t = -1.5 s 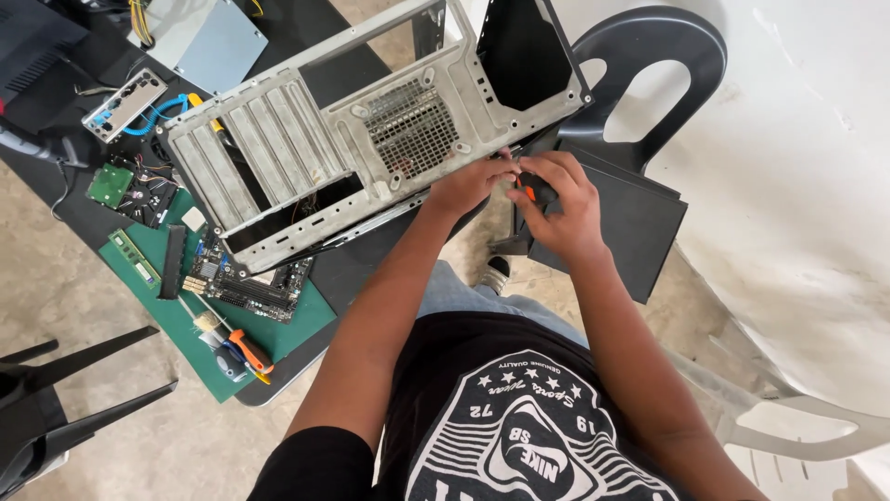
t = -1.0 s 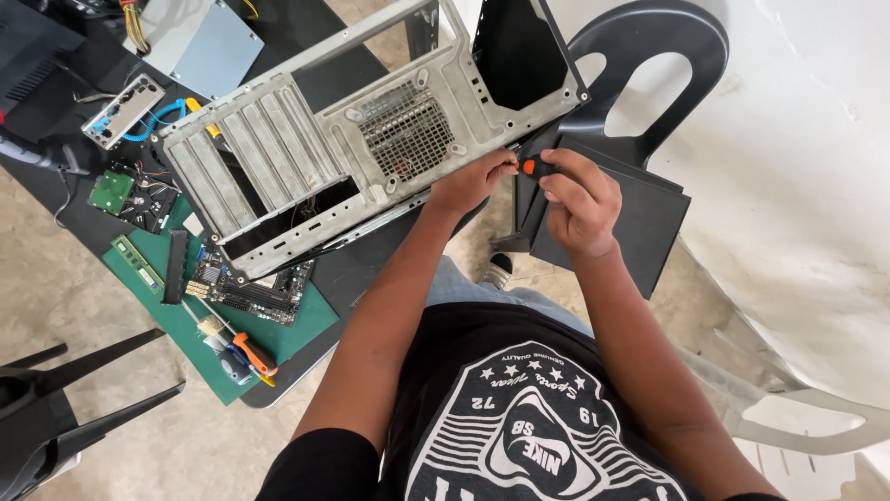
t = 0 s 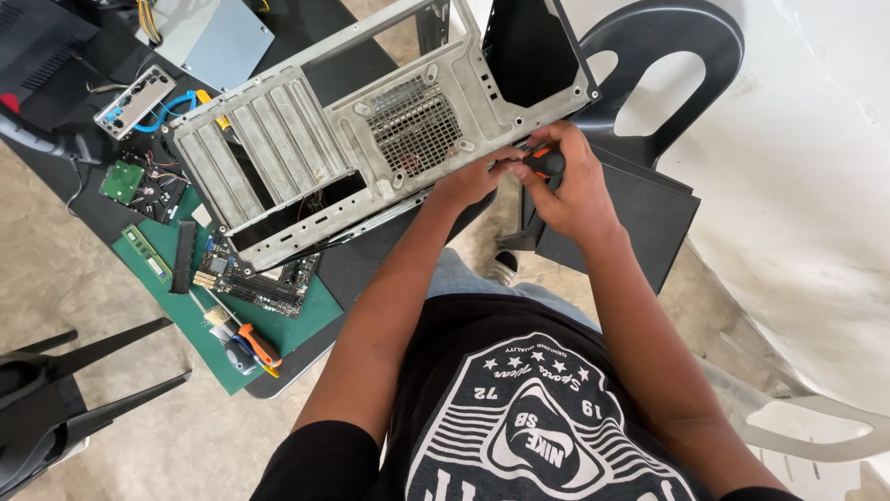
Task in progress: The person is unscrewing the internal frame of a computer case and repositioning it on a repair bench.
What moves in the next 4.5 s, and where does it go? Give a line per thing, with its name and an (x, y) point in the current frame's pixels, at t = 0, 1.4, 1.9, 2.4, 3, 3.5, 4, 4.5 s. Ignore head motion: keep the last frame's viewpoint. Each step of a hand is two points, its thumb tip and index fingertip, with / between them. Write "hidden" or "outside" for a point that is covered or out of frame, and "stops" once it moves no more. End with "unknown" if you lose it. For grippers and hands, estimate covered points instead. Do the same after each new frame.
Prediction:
open metal computer case: (382, 125) (375, 114) (375, 115) (376, 117) (376, 115) (375, 120) (396, 122) (407, 123)
black and orange screwdriver: (542, 159) (548, 158) (566, 157) (558, 160) (612, 160) (680, 157) (620, 144) (647, 131)
left hand: (515, 171)/(516, 155) (515, 168)/(512, 152) (520, 168)/(519, 154) (521, 162)/(525, 151) (499, 156)/(513, 148) (326, 259)/(332, 260) (272, 241)/(234, 242) (268, 196)/(217, 231)
right hand: (519, 164)/(541, 138) (519, 155)/(541, 145) (536, 146)/(561, 143) (530, 151)/(557, 145) (601, 139)/(618, 136) (661, 91)/(650, 82) (580, 73)/(553, 31) (617, 78)/(595, 26)

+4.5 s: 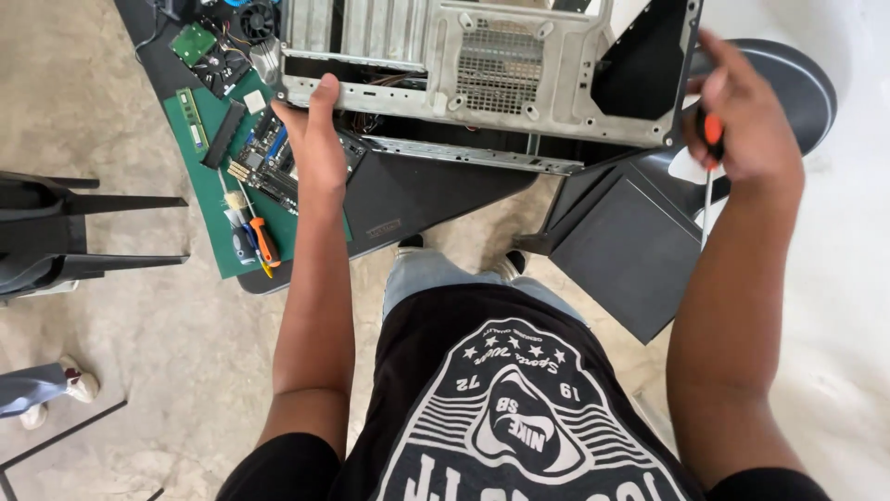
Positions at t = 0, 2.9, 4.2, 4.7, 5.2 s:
open metal computer case: (480, 72) (472, 80) (521, 107) stops
black and orange screwdriver: (712, 150) (480, 188) (416, 197) (418, 198) (397, 203)
left hand: (331, 80)/(268, 105) (205, 116)/(207, 104) (456, 231)/(454, 208) (448, 230)/(450, 213) (371, 238)/(363, 224)
right hand: (705, 84)/(702, 29) (468, 201)/(487, 153) (410, 208)/(427, 176) (412, 211)/(427, 176) (394, 210)/(396, 180)

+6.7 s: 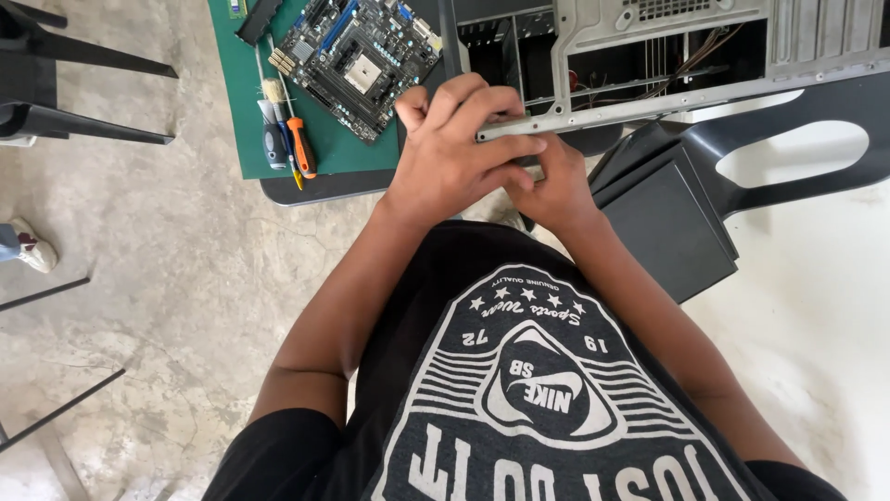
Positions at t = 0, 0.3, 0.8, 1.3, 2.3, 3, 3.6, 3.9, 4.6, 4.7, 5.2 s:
black and orange screwdriver: (527, 161) (511, 165) (516, 171) (518, 159) (499, 163) (519, 154) (509, 153) (506, 155) (523, 142) (515, 153) (521, 147)
left hand: (540, 166)/(540, 142) (538, 207)/(535, 141) (517, 158)/(519, 171) (500, 144)/(542, 144) (532, 219)/(495, 145) (524, 189)/(546, 142) (522, 192)/(517, 152) (533, 193)/(494, 145) (514, 144)/(544, 130) (530, 186)/(504, 149) (529, 163)/(534, 144)
right hand: (511, 168)/(527, 151) (504, 192)/(516, 141) (503, 164)/(506, 141) (513, 151)/(529, 101) (489, 156)/(510, 153) (506, 152)/(511, 147) (499, 160)/(509, 145) (510, 172)/(518, 138) (516, 161)/(520, 118) (503, 169)/(514, 136) (518, 160)/(509, 137)

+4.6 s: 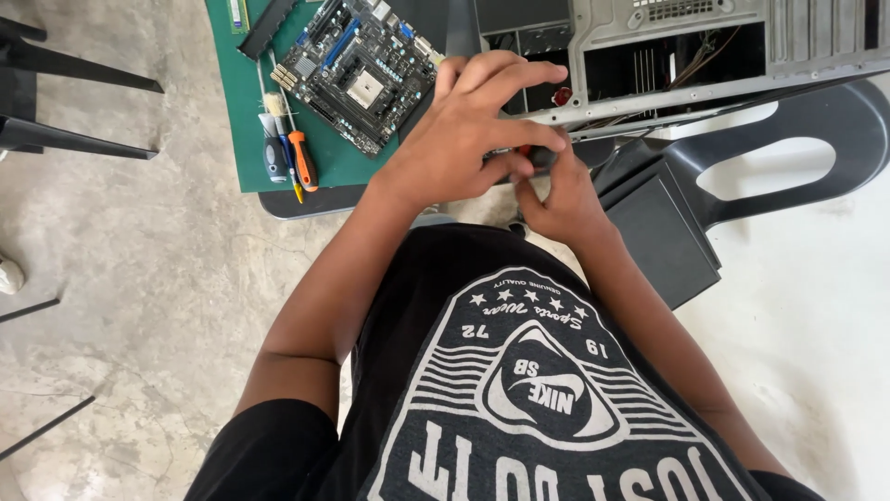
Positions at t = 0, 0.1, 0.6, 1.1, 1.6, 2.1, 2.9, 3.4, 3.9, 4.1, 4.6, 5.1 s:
black and orange screwdriver: (534, 156) (526, 167) (531, 161) (536, 164) (551, 166) (547, 173) (556, 170) (556, 171) (551, 172) (557, 173) (547, 191) (543, 198)
left hand: (528, 158)/(559, 145) (543, 198)/(521, 162) (542, 176)/(548, 158) (533, 170)/(568, 158) (510, 166)/(506, 128) (450, 163)/(444, 164) (458, 196)/(455, 197) (460, 197)/(456, 200) (458, 196)/(456, 199) (455, 194)/(454, 198) (457, 158)/(476, 180) (467, 178)/(464, 194)
right hand: (524, 175)/(528, 133) (512, 182)/(522, 151) (526, 174)/(517, 152) (527, 169)/(545, 146) (518, 163)/(535, 152) (519, 170)/(538, 153) (525, 168)/(545, 151) (530, 169)/(550, 155) (523, 169)/(542, 157) (528, 170)/(546, 158) (514, 190)/(533, 177) (514, 201)/(527, 186)

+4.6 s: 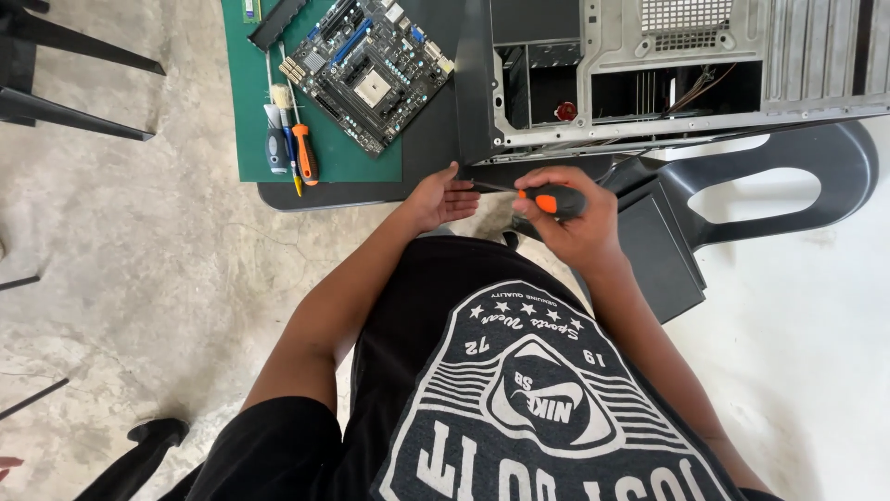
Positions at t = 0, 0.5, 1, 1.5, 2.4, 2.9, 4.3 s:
black and orange screwdriver: (544, 200) (540, 207) (577, 228) (578, 247) (615, 215) (688, 165) (654, 160)
left hand: (457, 162)/(474, 186) (465, 182)/(461, 199) (383, 115)/(396, 119) outside outside (414, 147)/(401, 155) (555, 186)/(554, 161)
right hand: (512, 197)/(532, 186) (511, 208)/(525, 194) (549, 225)/(568, 208) (559, 236)/(571, 234) (592, 196)/(612, 196) (653, 148)/(695, 157) (632, 157)/(660, 143)

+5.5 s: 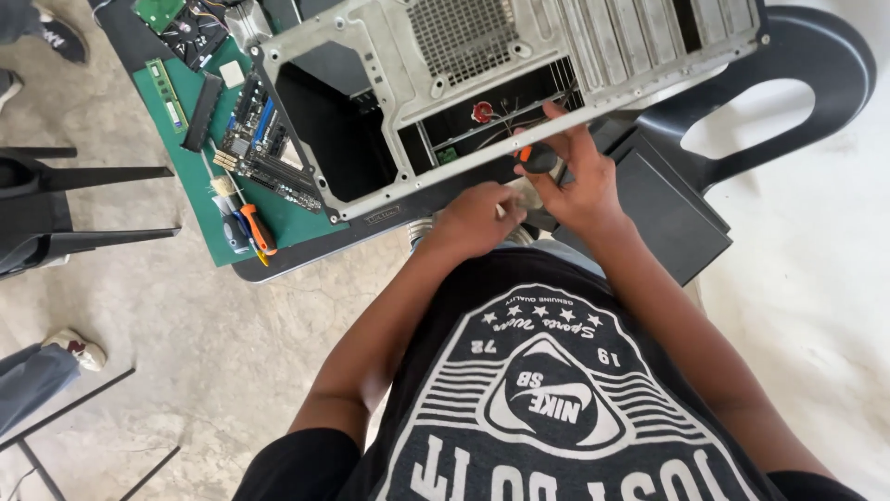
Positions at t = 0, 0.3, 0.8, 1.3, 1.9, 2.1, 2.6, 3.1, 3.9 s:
black and orange screwdriver: (533, 157) (549, 153) (546, 161) (542, 171) (548, 154) (555, 163) (535, 154) (521, 147) (537, 153)
left hand: (519, 215)/(522, 199) (484, 203)/(509, 187) (523, 184)/(550, 175) (563, 189)/(531, 167) (561, 171)/(547, 136) (495, 167)/(552, 140) (530, 175)/(533, 131) (543, 164)/(518, 120) (529, 160)/(535, 131)
right hand: (521, 161)/(548, 104) (529, 161)/(548, 135) (531, 177)/(521, 152) (534, 183)/(524, 148) (529, 158)/(533, 146) (525, 169)/(529, 92) (537, 162)/(529, 129) (529, 154)/(525, 134) (537, 155)/(530, 137)

